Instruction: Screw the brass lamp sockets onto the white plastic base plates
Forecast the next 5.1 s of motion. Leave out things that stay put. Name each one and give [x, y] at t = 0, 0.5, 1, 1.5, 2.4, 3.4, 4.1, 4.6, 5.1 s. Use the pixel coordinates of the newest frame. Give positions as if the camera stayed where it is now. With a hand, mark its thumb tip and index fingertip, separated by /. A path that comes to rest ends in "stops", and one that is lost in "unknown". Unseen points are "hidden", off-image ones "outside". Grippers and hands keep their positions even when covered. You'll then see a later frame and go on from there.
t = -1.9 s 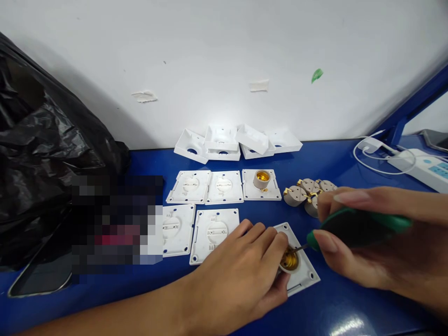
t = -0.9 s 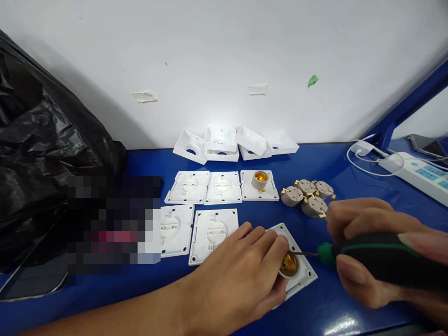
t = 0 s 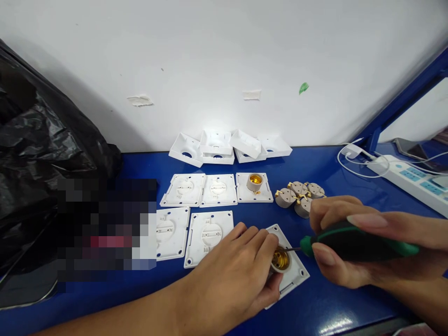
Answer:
green and black screwdriver: [350, 245] [348, 243] [346, 238] [344, 234] [301, 223] [321, 239] [361, 202] [330, 167] [338, 165]
left hand: [275, 272]/[277, 264] [277, 273]/[277, 263] [278, 274]/[277, 255] [278, 274]/[278, 257] [278, 274]/[277, 266] [280, 274]/[280, 262] [278, 277]/[277, 254] stops
right hand: [301, 243]/[307, 238] [291, 239]/[320, 242] unknown

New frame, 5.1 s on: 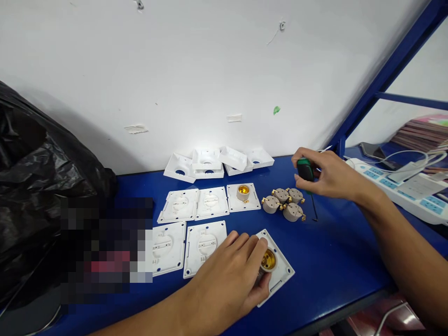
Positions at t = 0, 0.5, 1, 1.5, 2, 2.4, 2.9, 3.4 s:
green and black screwdriver: [306, 174] [301, 183] [304, 195] [304, 205] [298, 209] [305, 213] [311, 218] [319, 217]
white square base plate: [274, 266] [274, 266] [274, 267] [270, 269] [270, 276] [271, 276] [268, 273] [267, 270]
left hand: [262, 271]/[267, 255] [262, 272]/[266, 260] [267, 275]/[267, 260] [270, 273]/[264, 266] [276, 276]/[266, 264] [279, 278]/[267, 266] [276, 281]/[261, 262] [275, 275]/[264, 260]
right hand: [296, 179]/[298, 172] [293, 188]/[293, 182] [288, 191]/[300, 181] [288, 195]/[299, 191] [281, 201]/[294, 198] [285, 206]/[297, 204] [291, 210]/[304, 209] [295, 208]/[313, 204]

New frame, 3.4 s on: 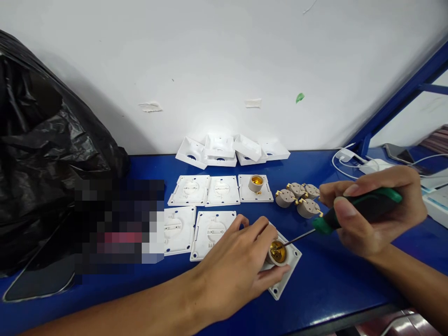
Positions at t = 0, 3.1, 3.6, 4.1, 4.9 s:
green and black screwdriver: [354, 211] [369, 256] hidden hidden [335, 228]
left hand: [288, 269]/[277, 252] [290, 277]/[275, 260] [290, 277]/[276, 259] [290, 277]/[276, 262] [286, 266]/[270, 252]
right hand: [322, 199]/[348, 195] [333, 246]/[338, 258] unknown

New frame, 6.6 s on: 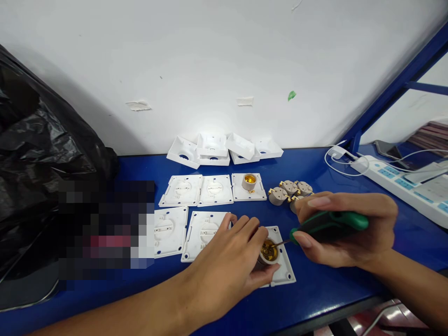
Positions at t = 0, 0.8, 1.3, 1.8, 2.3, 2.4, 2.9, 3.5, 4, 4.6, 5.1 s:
green and black screwdriver: [323, 227] [314, 221] [298, 225] [295, 214] [297, 209] [294, 208] [297, 214] [294, 217] [297, 219] [297, 222] [297, 225]
left hand: [276, 263]/[266, 249] [275, 265]/[265, 251] [275, 265]/[269, 247] [275, 265]/[268, 247] [276, 265]/[268, 246] [276, 265]/[268, 245] [275, 264]/[268, 249] [277, 265]/[273, 243] stops
right hand: [287, 231]/[296, 217] [286, 236]/[295, 195] [286, 252]/[303, 199] [281, 237]/[303, 184] [278, 232]/[313, 181] [278, 234]/[309, 181] [281, 243]/[309, 189] [286, 238]/[305, 192] [287, 240]/[307, 196] [287, 241]/[303, 197] [283, 247]/[296, 197]

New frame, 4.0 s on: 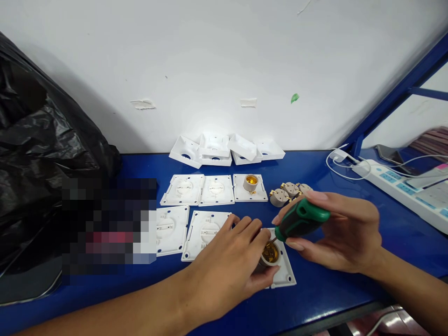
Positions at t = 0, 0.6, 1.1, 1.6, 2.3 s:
green and black screwdriver: [299, 220] [299, 223] [300, 226] [300, 226] [299, 230]
right hand: [288, 241]/[311, 197] [288, 243]/[307, 197] [284, 249]/[300, 198] [284, 249]/[285, 204] [282, 258]/[273, 217]

